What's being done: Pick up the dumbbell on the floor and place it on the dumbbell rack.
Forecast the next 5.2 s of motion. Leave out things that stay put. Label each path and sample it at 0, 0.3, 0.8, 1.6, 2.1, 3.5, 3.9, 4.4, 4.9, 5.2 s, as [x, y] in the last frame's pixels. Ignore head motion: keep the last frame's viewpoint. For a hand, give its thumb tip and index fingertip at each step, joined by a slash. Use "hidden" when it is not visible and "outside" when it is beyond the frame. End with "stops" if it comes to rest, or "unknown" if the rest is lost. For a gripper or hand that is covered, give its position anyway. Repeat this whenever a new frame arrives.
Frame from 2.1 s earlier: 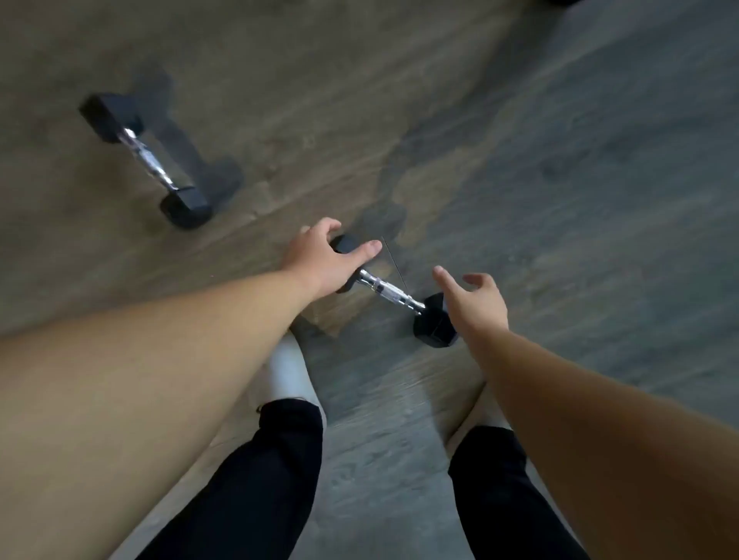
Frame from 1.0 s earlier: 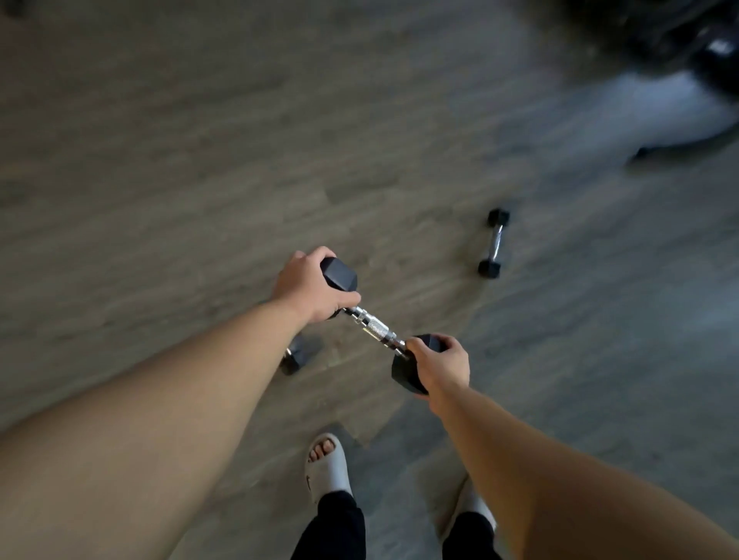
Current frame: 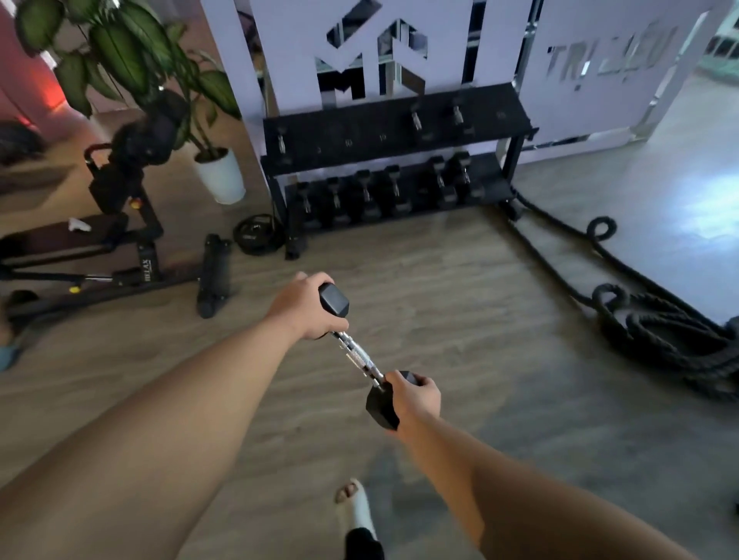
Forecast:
black hex dumbbell with chrome handle: [360, 358] [344, 252] [358, 164] [362, 121] [377, 118] [381, 139] stops
left hand: [345, 321]/[334, 284] [334, 223]/[327, 198] [350, 133]/[345, 117] [359, 97]/[359, 86] [373, 98]/[373, 89] [380, 123]/[384, 116] [379, 124]/[384, 116] [376, 121]/[380, 113] [333, 100]/[331, 98] [305, 99]/[303, 97]
right hand: [384, 371]/[394, 369] [365, 268]/[374, 269] [372, 170]/[380, 174] [371, 122]/[378, 130] [386, 120]/[393, 127] [379, 141]/[392, 151] [380, 143]/[392, 151] [384, 140]/[395, 148] [348, 127]/[355, 134] [326, 128]/[335, 137]

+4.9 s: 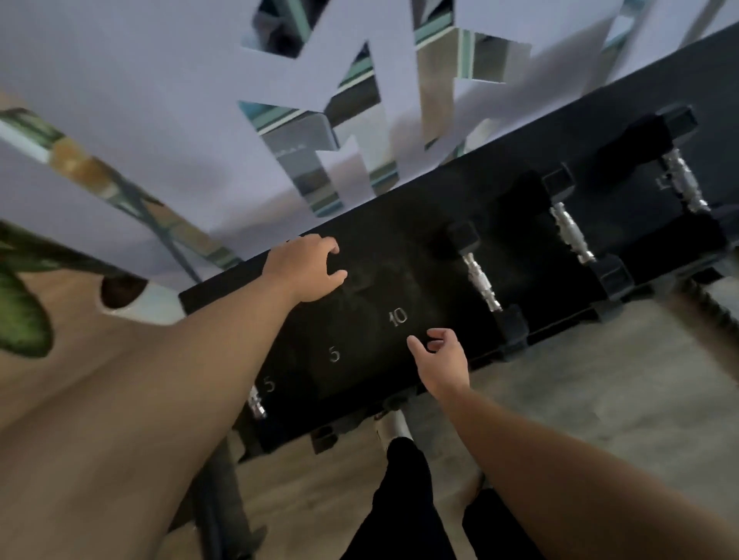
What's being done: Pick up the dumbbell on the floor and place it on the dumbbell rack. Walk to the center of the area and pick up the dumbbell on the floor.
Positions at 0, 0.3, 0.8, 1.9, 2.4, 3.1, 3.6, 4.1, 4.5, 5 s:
black hex dumbbell with chrome handle: [255, 400] [255, 400] [234, 391] [327, 326] [398, 315] [393, 321] [402, 314] [379, 323] hidden hidden
left hand: [349, 273]/[337, 250] [264, 309]/[253, 284] [233, 373]/[238, 327] [322, 303]/[332, 263] [380, 294]/[393, 255] [383, 301]/[386, 258] [401, 287]/[404, 248] [477, 297]/[469, 291] outside unknown
right hand: [413, 335]/[430, 331] [355, 372]/[380, 361] [258, 418]/[296, 416] [347, 354]/[380, 363] [409, 353]/[440, 357] [404, 347]/[437, 358] [432, 336]/[455, 342] [641, 466]/[631, 471] outside unknown

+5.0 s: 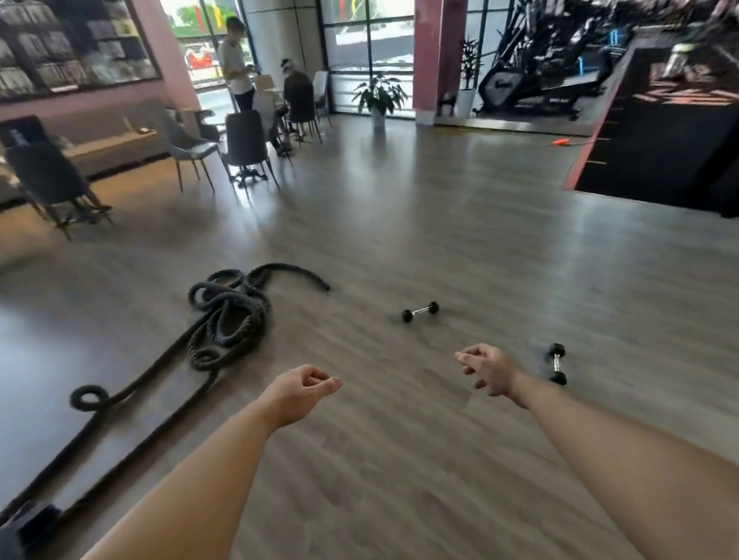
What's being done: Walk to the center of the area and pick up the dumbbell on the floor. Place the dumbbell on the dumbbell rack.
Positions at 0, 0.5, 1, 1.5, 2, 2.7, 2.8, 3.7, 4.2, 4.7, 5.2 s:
small black hex dumbbell: [420, 312] [420, 312] [420, 312] [420, 312] [420, 312] [418, 310] [418, 313] [385, 246] [365, 182] [361, 227] [342, 335]
left hand: [342, 381]/[330, 387] [375, 282]/[367, 291] [387, 226]/[381, 234] [400, 208]/[394, 220] [400, 222]/[396, 236] [409, 300]/[399, 306] [411, 306]/[401, 311] [376, 243]/[368, 245] [361, 185]/[347, 187] [369, 241]/[352, 247] [359, 343]/[331, 369]
right hand: [455, 357]/[461, 363] [459, 286]/[465, 293] [446, 233]/[454, 241] [448, 214]/[455, 220] [432, 231]/[438, 236] [423, 298]/[429, 299] [422, 302]/[428, 303] [392, 236]/[395, 236] [373, 175]/[370, 175] [362, 212]/[350, 212] [338, 311]/[323, 312]

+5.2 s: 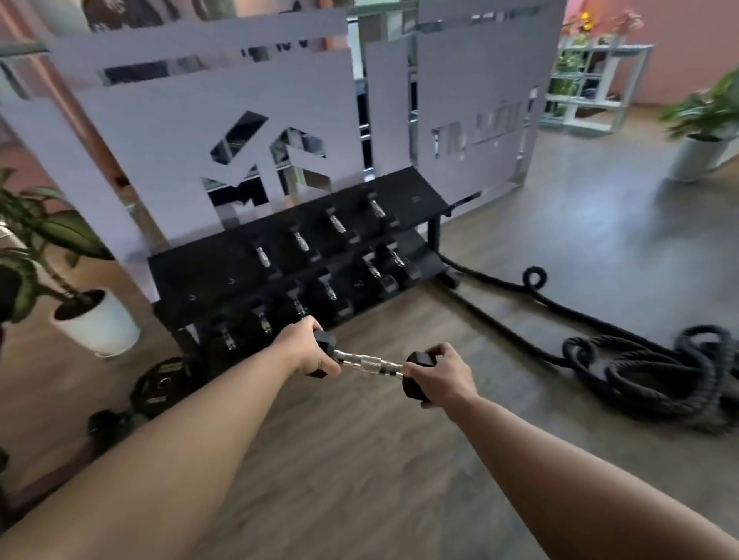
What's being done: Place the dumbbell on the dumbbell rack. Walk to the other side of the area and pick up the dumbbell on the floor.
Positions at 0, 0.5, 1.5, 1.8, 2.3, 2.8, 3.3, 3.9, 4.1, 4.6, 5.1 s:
small black hex dumbbell: [371, 364] [269, 307] [179, 266] [172, 268] [179, 281] [189, 280] [189, 282] [188, 278] [188, 278] hidden hidden
left hand: [342, 370]/[325, 338] [243, 307]/[229, 285] [160, 259]/[163, 247] [159, 260]/[167, 248] [170, 273]/[184, 264] [182, 272]/[195, 263] [186, 273]/[191, 265] [190, 253]/[196, 252] [205, 229]/[210, 231] [253, 227]/[259, 231] [308, 318]/[318, 320]
right hand: [402, 365]/[420, 358] [288, 303]/[306, 300] [191, 276]/[209, 280] [183, 280]/[201, 286] [184, 292]/[202, 301] [190, 292]/[206, 296] [192, 300]/[206, 298] [208, 267]/[217, 274] [234, 243]/[233, 249] [272, 269]/[273, 280] [297, 438]/[292, 444]

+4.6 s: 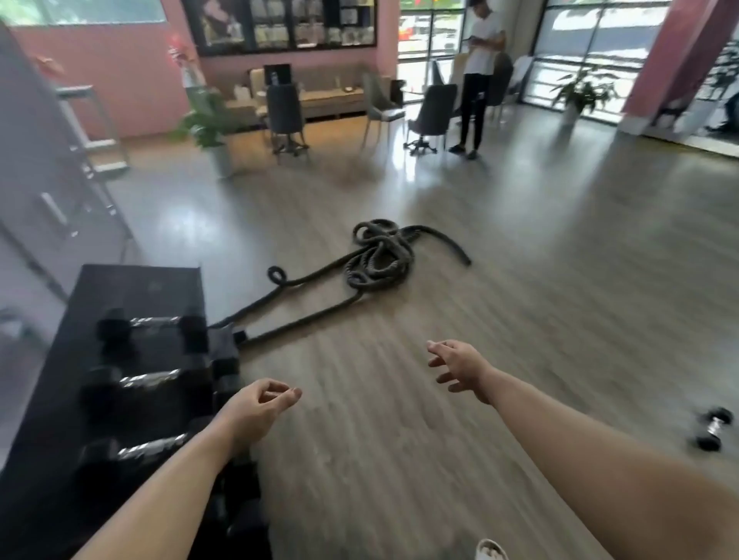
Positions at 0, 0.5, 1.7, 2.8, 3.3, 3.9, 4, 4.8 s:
small black hex dumbbell: [714, 428] [714, 428] [714, 428] [714, 428] [714, 428] [732, 420] outside outside
left hand: [300, 389]/[293, 393] [521, 291]/[508, 295] outside outside outside [738, 411]/outside outside outside
right hand: [428, 343]/[429, 356] [620, 303]/[618, 316] outside outside outside [737, 431]/[732, 437] outside outside

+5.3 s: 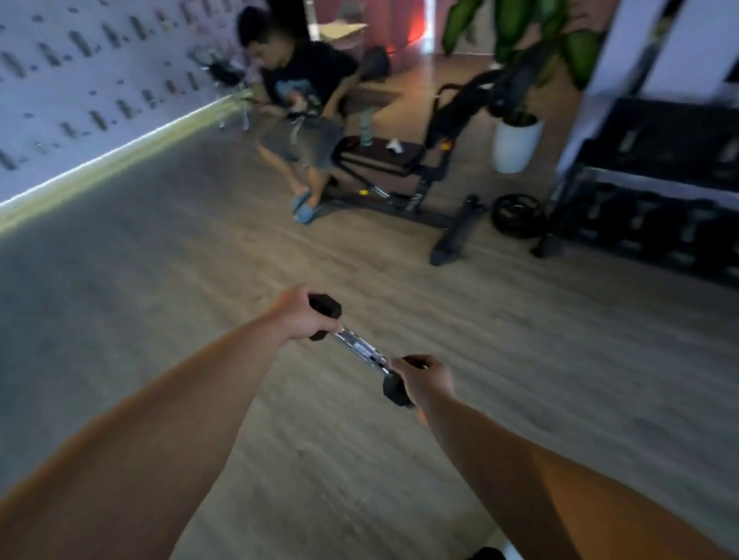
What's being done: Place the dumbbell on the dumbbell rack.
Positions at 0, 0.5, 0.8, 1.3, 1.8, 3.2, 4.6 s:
small black hex dumbbell: [363, 349] [529, 216] [543, 176] [607, 121] [640, 99] [670, 133] [667, 139]
left hand: [350, 328]/[334, 304] [525, 191]/[508, 167] [544, 147]/[536, 127] [614, 95]/[617, 78] [648, 73]/[653, 60] [676, 120]/[683, 115] [656, 126]/[682, 127]
right hand: [393, 362]/[402, 365] [543, 244]/[543, 246] [555, 196]/[552, 202] [615, 140]/[617, 145] [646, 108]/[648, 119] [669, 149]/[673, 161] [649, 153]/[663, 159]

